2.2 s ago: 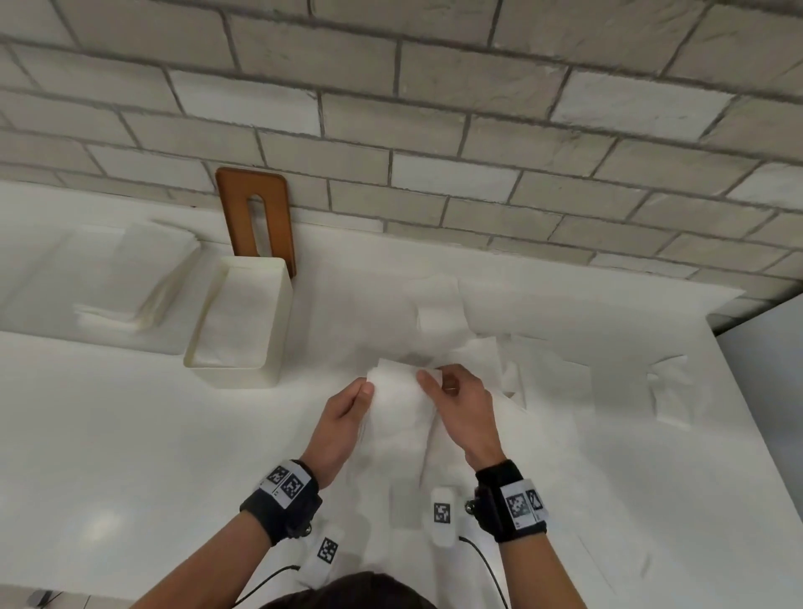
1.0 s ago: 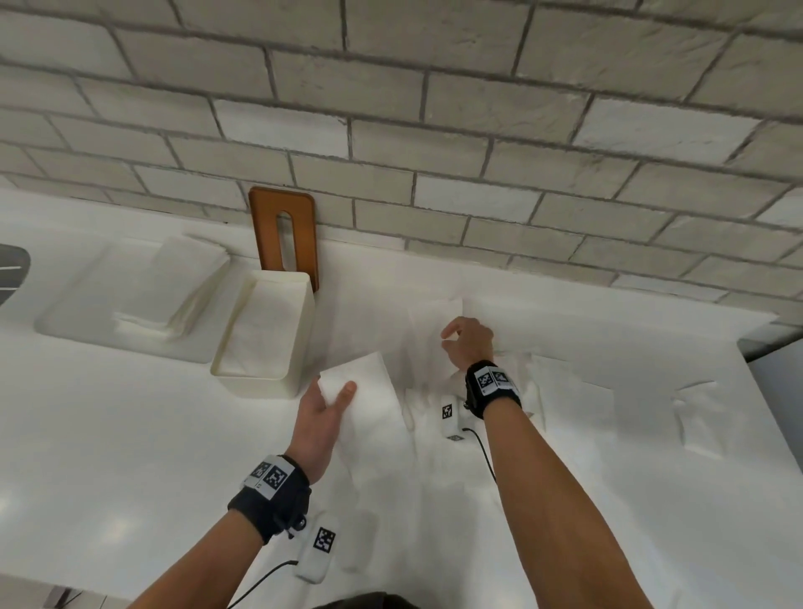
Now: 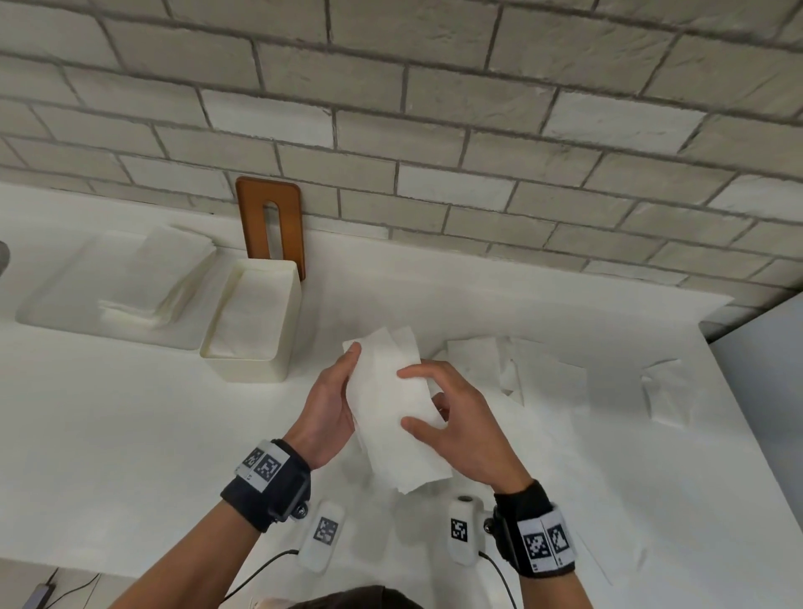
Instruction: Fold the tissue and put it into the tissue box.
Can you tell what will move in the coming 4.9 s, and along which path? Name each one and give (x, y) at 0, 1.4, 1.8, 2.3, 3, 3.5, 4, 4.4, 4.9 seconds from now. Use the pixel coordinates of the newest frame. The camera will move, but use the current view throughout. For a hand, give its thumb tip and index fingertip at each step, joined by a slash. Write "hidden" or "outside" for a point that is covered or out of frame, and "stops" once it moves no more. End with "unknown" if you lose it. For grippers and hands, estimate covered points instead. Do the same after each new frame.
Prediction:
white tissue: (394, 409) (377, 401) (315, 326) (240, 289) (252, 305) (252, 305) (252, 305) (252, 305) hidden
white tissue: hidden hidden hidden hidden hidden (476, 367) (492, 354) (409, 320) (192, 349)
white tissue: hidden hidden hidden hidden hidden (462, 427) (496, 436) (463, 396) (263, 306)
left hand: (357, 347)/(390, 353) (357, 351)/(392, 364) (300, 308)/(316, 307) (210, 248)/(204, 223) (314, 309)/(317, 283) (469, 374)/(450, 355) (476, 343)/(471, 350) (390, 299)/(385, 305) (186, 312)/(181, 290)
right hand: (404, 420)/(402, 377) (378, 353)/(383, 350) (326, 330)/(354, 300) (254, 323)/(261, 312) (471, 398)/(477, 369) (502, 435)/(503, 432) (515, 431)/(521, 438) (489, 383)/(500, 354) (265, 287)/(270, 241)

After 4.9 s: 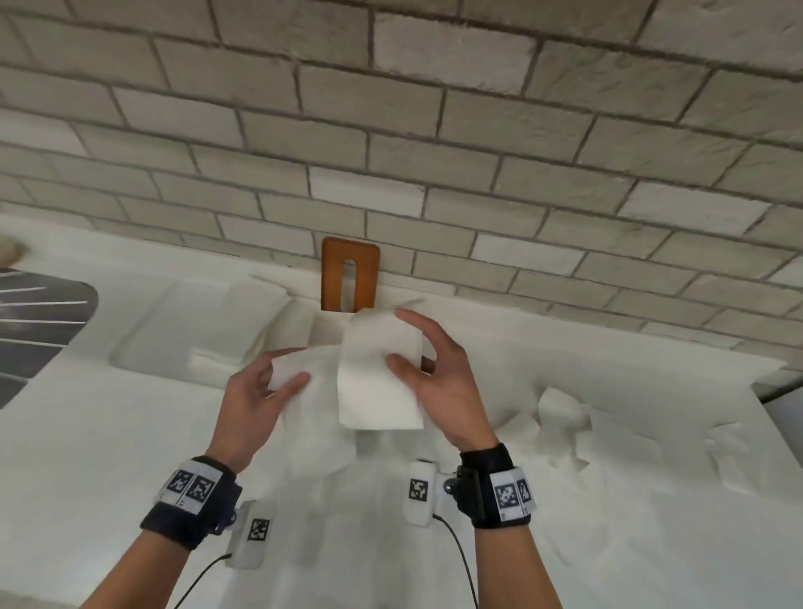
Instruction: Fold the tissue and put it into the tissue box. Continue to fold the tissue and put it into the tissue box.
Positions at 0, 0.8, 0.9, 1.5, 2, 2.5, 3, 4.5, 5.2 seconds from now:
white tissue: (311, 408) (224, 381) (233, 380) (221, 323) (305, 289) (338, 355) stops
white tissue: (379, 370) (298, 360) (301, 359) (315, 357) (315, 357) hidden hidden hidden hidden
white tissue: hidden hidden hidden hidden hidden hidden hidden (485, 437) (422, 409)
left hand: (308, 374)/(303, 352) (218, 353)/(223, 347) (242, 354)/(247, 349) (214, 312)/(212, 291) (293, 282)/(285, 246) (339, 383)/(327, 357) (345, 385)/(335, 373) (470, 413)/(471, 436) (378, 380)/(404, 381)
right hand: (392, 356)/(399, 314) (279, 316)/(289, 301) (230, 347)/(242, 325) (331, 295)/(329, 293) (333, 404)/(329, 407) (374, 421)/(369, 418) (510, 455)/(526, 443) (564, 427)/(574, 441) (477, 417)/(480, 445)

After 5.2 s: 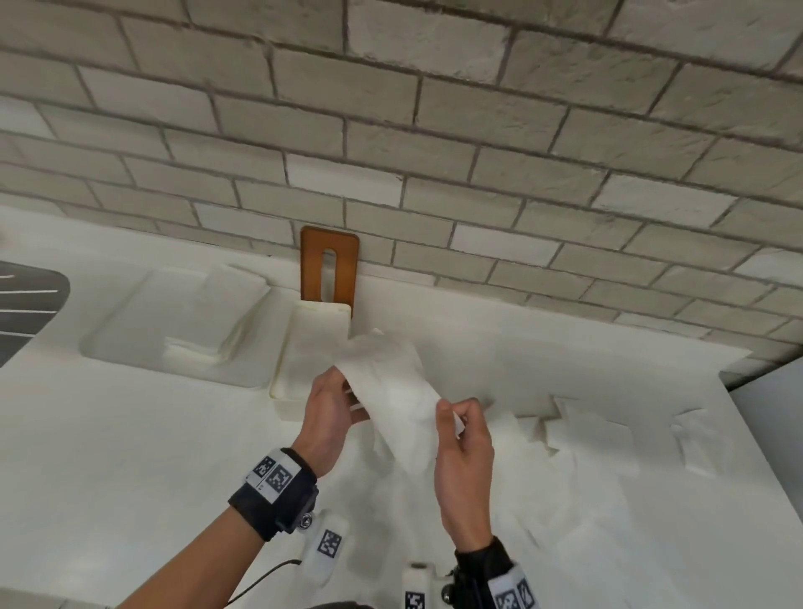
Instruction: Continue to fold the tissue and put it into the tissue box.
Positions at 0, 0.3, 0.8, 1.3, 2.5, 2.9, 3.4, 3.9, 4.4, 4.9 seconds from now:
white tissue: (391, 396) (349, 388) (325, 382) (305, 340) (313, 349) (313, 349) (313, 349) (313, 349) (313, 349) hidden
white tissue: hidden hidden hidden hidden (488, 436) (472, 437) (414, 429) (391, 415) (345, 397) (299, 382)
white tissue: hidden hidden hidden hidden hidden hidden (489, 448) (459, 396) (341, 391) (289, 379)
left hand: (349, 367)/(376, 368) (301, 350)/(327, 351) (300, 334)/(315, 338) (288, 284)/(303, 295) (356, 351)/(362, 318) (488, 474)/(469, 415) (422, 413)/(416, 395) (381, 380)/(396, 389) (312, 354)/(343, 354) (263, 331)/(301, 335)
right hand: (445, 402)/(447, 429) (404, 404)/(396, 427) (359, 394)/(356, 412) (322, 367)/(349, 349) (489, 479)/(472, 435) (489, 439)/(498, 445) (502, 436)/(511, 429) (479, 374)/(479, 339) (371, 370)/(384, 375) (307, 360)/(320, 342)

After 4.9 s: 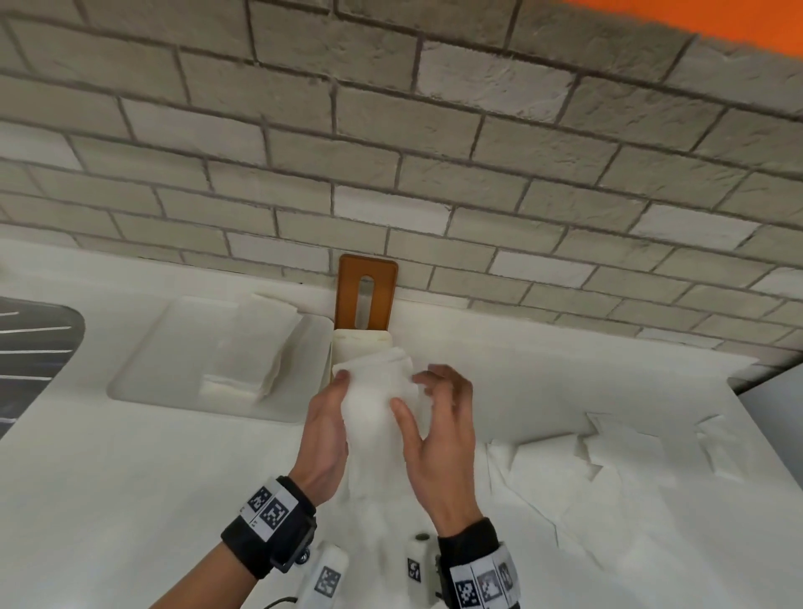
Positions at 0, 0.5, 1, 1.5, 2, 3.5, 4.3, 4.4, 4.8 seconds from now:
white tissue: (376, 421) (367, 414) (366, 370) (361, 374) (361, 383) stops
white tissue: hidden hidden hidden hidden hidden (546, 482) (589, 456) (563, 484) (552, 523)
white tissue: hidden hidden hidden hidden hidden hidden (585, 518) (585, 512) (638, 437)
left hand: (345, 372)/(380, 373) (338, 383)/(381, 382) (346, 341)/(355, 333) (342, 331)/(343, 310) (368, 394)/(385, 360) (532, 490)/(522, 476) (562, 435)/(564, 423) (538, 472)/(551, 455) (561, 517)/(528, 488)
right hand: (398, 401)/(410, 382) (374, 370)/(383, 371) (385, 375)/(408, 355) (373, 402)/(369, 396) (328, 424)/(338, 424) (552, 502)/(559, 468) (588, 512)/(600, 495) (589, 503)/(610, 505) (651, 424)/(650, 433)

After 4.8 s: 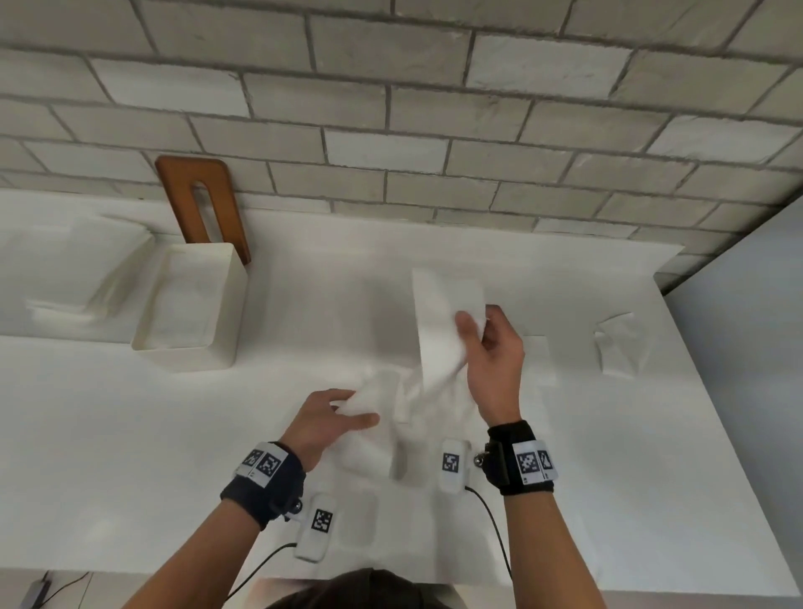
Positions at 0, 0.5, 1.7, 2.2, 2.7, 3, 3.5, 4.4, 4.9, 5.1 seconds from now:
white tissue: (370, 424) (351, 412) (350, 438) (347, 460) hidden hidden hidden hidden hidden hidden
white tissue: (445, 329) (442, 373) (442, 420) (370, 396) (351, 443) (355, 439) (345, 425) (180, 306) (169, 287) (176, 291)
left hand: (380, 417)/(365, 393) (359, 405)/(356, 379) (326, 426)/(336, 388) (330, 422)/(344, 404) (319, 402)/(331, 429) (323, 408)/(330, 428) (308, 399)/(310, 391) (168, 274)/(128, 234) (139, 254)/(151, 247) (185, 283)/(206, 267)
right hand: (463, 314)/(464, 324) (464, 341)/(462, 335) (445, 403)/(469, 380) (396, 361)/(414, 336) (379, 421)/(375, 410) (377, 414)/(379, 405) (352, 409)/(357, 367) (217, 330)/(238, 302) (196, 315)/(209, 300) (181, 323)/(202, 310)

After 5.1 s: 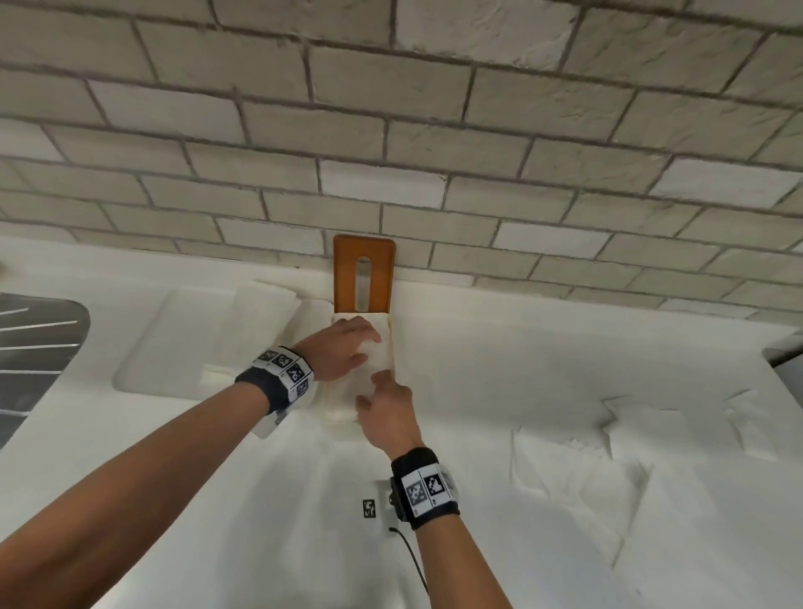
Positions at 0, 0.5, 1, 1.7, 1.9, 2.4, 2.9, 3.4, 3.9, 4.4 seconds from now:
white tissue: (575, 483) (575, 483) (575, 483) (556, 398) (542, 389) (453, 381) (365, 346) (361, 363) (367, 370) (367, 370)
left hand: (363, 356)/(377, 340) (339, 407)/(387, 344) (455, 439)/(463, 431) (508, 358)/(495, 349) (478, 343)/(488, 339) (416, 339)/(407, 315) (355, 300)/(330, 277) (376, 386)/(385, 347) (413, 364)/(411, 336) (653, 553)/(640, 516)
right hand: (367, 396)/(377, 382) (340, 424)/(348, 419) (544, 473)/(544, 429) (557, 361)/(582, 395) (554, 353)/(560, 392) (476, 343)/(461, 367) (391, 383)/(392, 366) (373, 395)/(371, 382) (511, 442)/(504, 434) (711, 602)/(741, 575)

